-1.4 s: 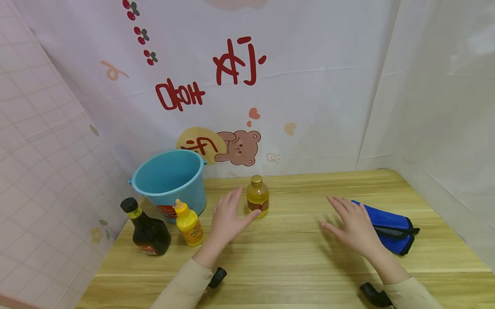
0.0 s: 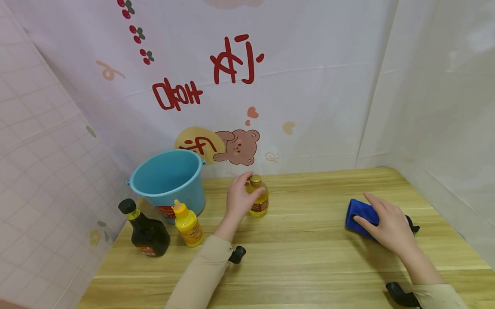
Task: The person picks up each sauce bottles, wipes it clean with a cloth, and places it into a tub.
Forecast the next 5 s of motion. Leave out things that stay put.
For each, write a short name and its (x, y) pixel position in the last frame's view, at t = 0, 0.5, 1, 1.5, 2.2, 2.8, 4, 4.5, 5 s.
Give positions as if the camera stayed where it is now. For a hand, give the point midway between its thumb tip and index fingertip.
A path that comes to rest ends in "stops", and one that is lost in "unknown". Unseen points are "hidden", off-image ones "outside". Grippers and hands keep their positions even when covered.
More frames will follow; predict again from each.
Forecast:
small yellow oil bottle with gold cap: (258, 197) (257, 198) (266, 201) (278, 208) (279, 213) stops
left hand: (259, 181) (259, 179) (268, 184) (283, 191) (284, 196) stops
right hand: (362, 208) (366, 206) (368, 206) (363, 209) (357, 221) (358, 226) (358, 224) (359, 223) (362, 219)

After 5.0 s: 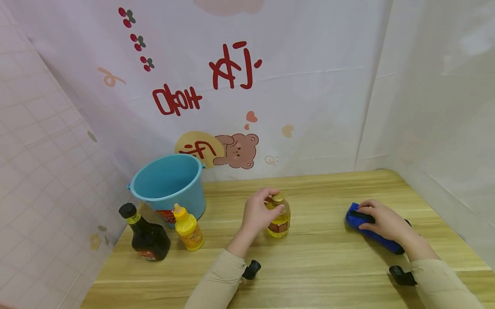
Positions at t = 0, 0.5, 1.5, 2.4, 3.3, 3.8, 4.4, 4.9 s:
blue cloth with black trim: (377, 228) (355, 219) (308, 207) (305, 216) (310, 230) (310, 235) (312, 215) (304, 212)
right hand: (360, 221) (343, 210) (299, 203) (294, 214) (298, 228) (295, 235) (301, 211) (292, 207)

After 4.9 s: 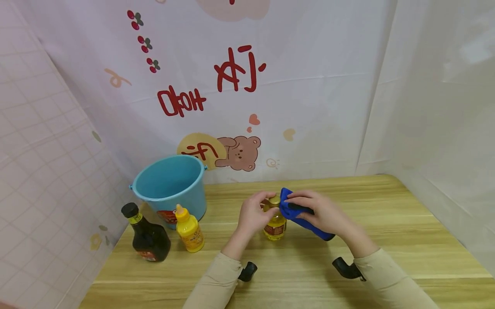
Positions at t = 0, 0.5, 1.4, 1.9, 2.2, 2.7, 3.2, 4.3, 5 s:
blue cloth with black trim: (306, 215) (307, 219) (312, 234) (312, 239) (312, 239) (317, 235) (316, 221) (303, 215) (307, 222)
right hand: (294, 210) (296, 215) (298, 230) (295, 238) (296, 239) (303, 230) (305, 215) (291, 212) (295, 218)

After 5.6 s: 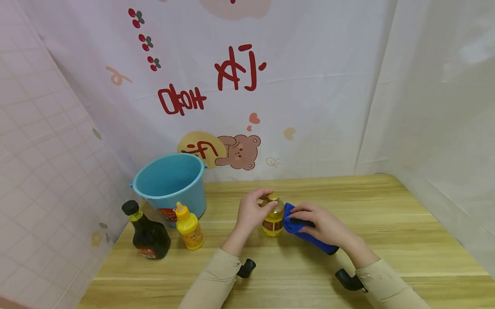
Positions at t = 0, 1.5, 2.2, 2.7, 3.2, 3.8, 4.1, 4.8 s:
blue cloth with black trim: (309, 229) (309, 212) (300, 212) (306, 222) (310, 231) (309, 237) (314, 230) (308, 207)
right hand: (296, 226) (298, 206) (289, 207) (294, 217) (294, 228) (294, 235) (298, 225) (298, 201)

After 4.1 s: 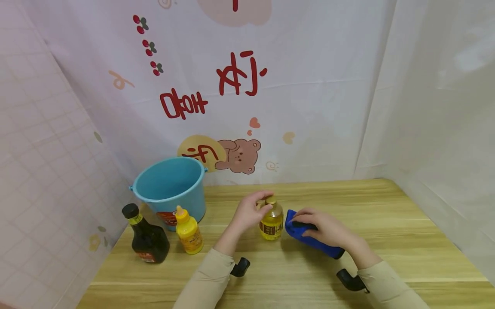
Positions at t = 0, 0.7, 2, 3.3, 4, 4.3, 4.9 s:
blue cloth with black trim: (313, 234) (308, 211) (303, 220) (311, 233) (302, 213) (303, 216) (306, 223)
right hand: (298, 230) (298, 205) (291, 216) (296, 227) (291, 210) (290, 213) (294, 218)

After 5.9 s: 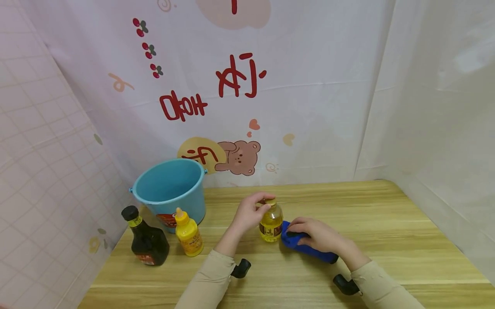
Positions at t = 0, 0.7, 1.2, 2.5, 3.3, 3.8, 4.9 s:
small yellow oil bottle with gold cap: (271, 221) (270, 221) (271, 222) (271, 223) (271, 222) (271, 222) (253, 195)
blue cloth with black trim: (309, 241) (307, 216) (302, 216) (308, 240) (315, 240) (323, 235) (329, 236)
left hand: (274, 202) (275, 201) (275, 202) (276, 202) (277, 204) (278, 206) (255, 177)
right hand: (293, 239) (296, 212) (290, 212) (293, 237) (300, 235) (310, 229) (317, 230)

